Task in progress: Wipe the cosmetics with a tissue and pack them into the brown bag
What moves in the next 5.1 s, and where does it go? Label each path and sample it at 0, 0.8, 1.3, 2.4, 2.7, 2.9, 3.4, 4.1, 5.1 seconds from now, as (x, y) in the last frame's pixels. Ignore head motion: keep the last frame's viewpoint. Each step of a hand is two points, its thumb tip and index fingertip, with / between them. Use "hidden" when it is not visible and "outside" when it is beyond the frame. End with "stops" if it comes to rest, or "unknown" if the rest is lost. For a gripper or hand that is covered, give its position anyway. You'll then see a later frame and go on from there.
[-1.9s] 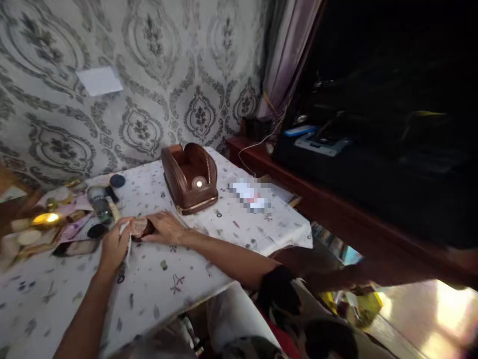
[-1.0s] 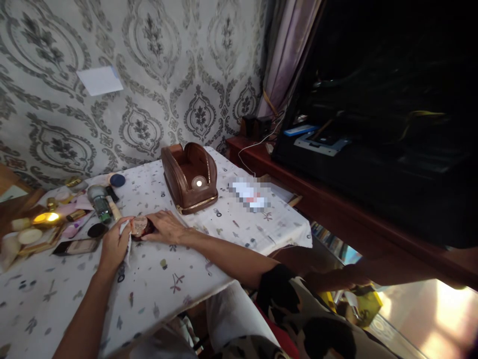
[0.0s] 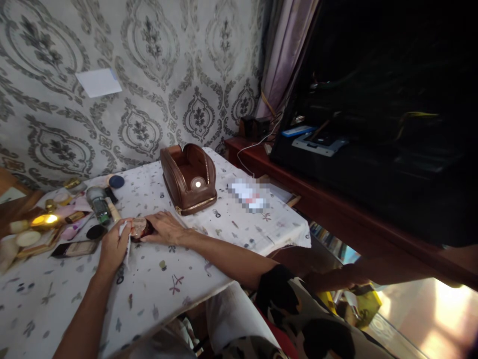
red jar with rose-gold lid: (140, 228) (140, 228) (140, 229) (129, 223) (139, 221) (141, 219) (143, 220) (137, 227) (133, 232)
white tissue: (126, 243) (126, 243) (126, 244) (124, 246) (129, 239) (133, 249) (143, 239) (133, 242) (128, 246)
left hand: (129, 223)/(133, 222) (129, 223)/(134, 221) (129, 223)/(134, 222) (121, 218)/(127, 215) (130, 232)/(126, 215) (131, 245)/(128, 228) (132, 222)/(131, 210) (123, 224)/(127, 220) (116, 225)/(123, 226)
right hand: (139, 242)/(144, 220) (140, 242)/(144, 221) (139, 242)/(144, 221) (133, 222)/(130, 219) (143, 216)/(138, 217) (146, 213)/(139, 217) (137, 225)/(143, 221) (134, 247)/(132, 223) (135, 253)/(125, 226)

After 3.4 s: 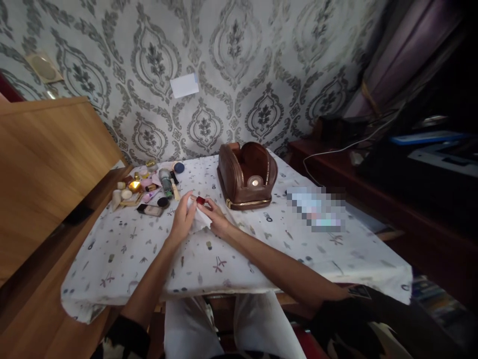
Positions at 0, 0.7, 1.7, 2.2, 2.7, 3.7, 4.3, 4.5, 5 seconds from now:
red jar with rose-gold lid: (202, 202) (195, 207) (192, 210) (192, 209) (193, 212) (187, 217) (195, 211) (194, 207) (196, 206)
white tissue: (199, 217) (192, 218) (187, 219) (188, 220) (186, 219) (179, 217) (189, 221) (188, 218) (188, 215)
left hand: (194, 202)/(194, 192) (187, 201)/(189, 199) (183, 200)/(186, 203) (185, 200)/(187, 199) (181, 200)/(183, 201) (181, 199)/(184, 201) (184, 204)/(189, 201) (182, 202)/(187, 202) (179, 199)/(190, 202)
right hand: (198, 204)/(200, 203) (191, 222)/(192, 203) (190, 227)/(187, 203) (191, 224)/(189, 203) (188, 227)/(190, 205) (184, 234)/(186, 207) (187, 223)/(193, 211) (191, 215)/(191, 208) (190, 212)/(193, 204)

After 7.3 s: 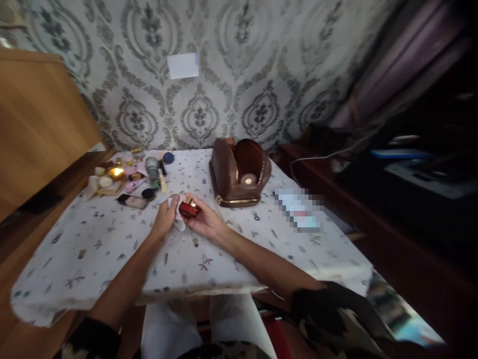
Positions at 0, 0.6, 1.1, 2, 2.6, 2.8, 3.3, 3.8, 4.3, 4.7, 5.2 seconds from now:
red jar with rose-gold lid: (189, 208) (184, 210) (185, 207) (191, 202) (187, 199) (192, 197) (192, 196) (192, 200) (199, 202) (191, 210) (186, 203)
white tissue: (178, 214) (175, 212) (174, 209) (181, 211) (177, 206) (181, 208) (179, 213) (182, 217) (193, 215) (181, 212) (177, 210)
left hand: (180, 195)/(183, 205) (172, 192)/(175, 197) (174, 190)/(181, 197) (184, 199)/(183, 196) (177, 192)/(183, 193) (181, 194)/(188, 193) (184, 197)/(190, 211) (183, 197)/(185, 204) (193, 207)/(197, 193) (183, 193)/(187, 199) (179, 191)/(182, 200)
right hand: (191, 196)/(190, 195) (187, 198)/(185, 205) (187, 200)/(187, 198) (192, 191)/(177, 202) (188, 196)/(187, 196) (190, 197)/(194, 193) (185, 204)/(195, 190) (185, 208)/(193, 192) (191, 208)/(192, 197) (181, 222)/(181, 200) (178, 217)/(183, 194)

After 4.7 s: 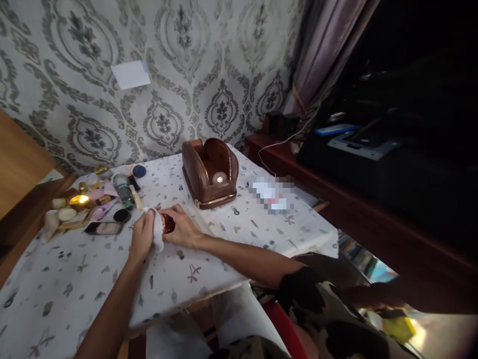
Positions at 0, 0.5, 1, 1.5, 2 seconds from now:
red jar with rose-gold lid: (167, 223) (160, 218) (166, 218) (156, 219) (164, 209)
white tissue: (157, 228) (151, 227) (152, 228) (147, 235) (136, 219)
left hand: (153, 209)/(161, 213) (149, 207)/(156, 216) (149, 207)/(157, 213) (153, 215)/(152, 214) (140, 214)/(141, 204)
right hand: (159, 238)/(155, 215) (155, 235)/(155, 208) (154, 234)/(157, 210) (151, 233)/(155, 208) (159, 216)/(166, 203)

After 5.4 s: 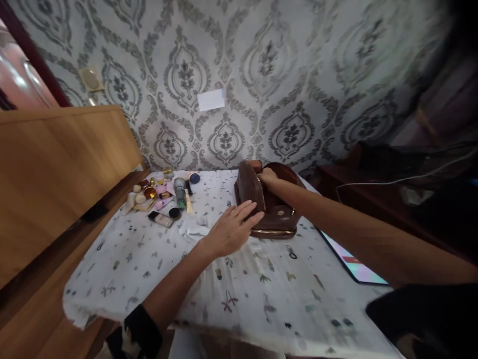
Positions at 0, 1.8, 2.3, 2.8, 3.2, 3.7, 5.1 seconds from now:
white tissue: (192, 227) (196, 226) (198, 236) (198, 215) (210, 214) (192, 222) (196, 209)
frosted jar with gold lid: hidden hidden (218, 216) (214, 215) (216, 222) (197, 232) (209, 217)
right hand: (251, 166)/(254, 166) (196, 235)/(197, 239) (227, 212)/(215, 212) (221, 214)/(213, 218) (210, 221)/(210, 219) (195, 242)/(196, 221) (215, 212)/(206, 217)

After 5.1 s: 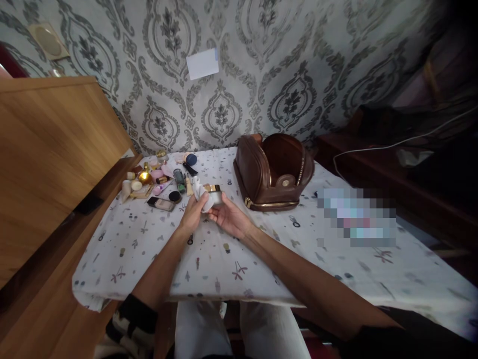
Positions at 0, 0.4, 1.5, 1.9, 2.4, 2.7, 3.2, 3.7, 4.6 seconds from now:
white tissue: (199, 189) (208, 199) (200, 194) (205, 197) (199, 194) (208, 200) (199, 193) (199, 201) (196, 199)
left hand: (207, 192)/(210, 189) (218, 200)/(209, 188) (205, 192)/(207, 190) (213, 198)/(210, 189) (204, 190)/(209, 190) (219, 204)/(212, 190) (207, 193)/(209, 189) (211, 199)/(208, 192) (204, 193)/(210, 208)
right hand: (218, 191)/(210, 197) (219, 191)/(212, 196) (220, 193)/(215, 193) (222, 192)/(217, 194) (221, 190)/(217, 191) (220, 191)/(210, 194) (223, 194)/(218, 195) (221, 190)/(214, 197) (212, 204)/(221, 190)

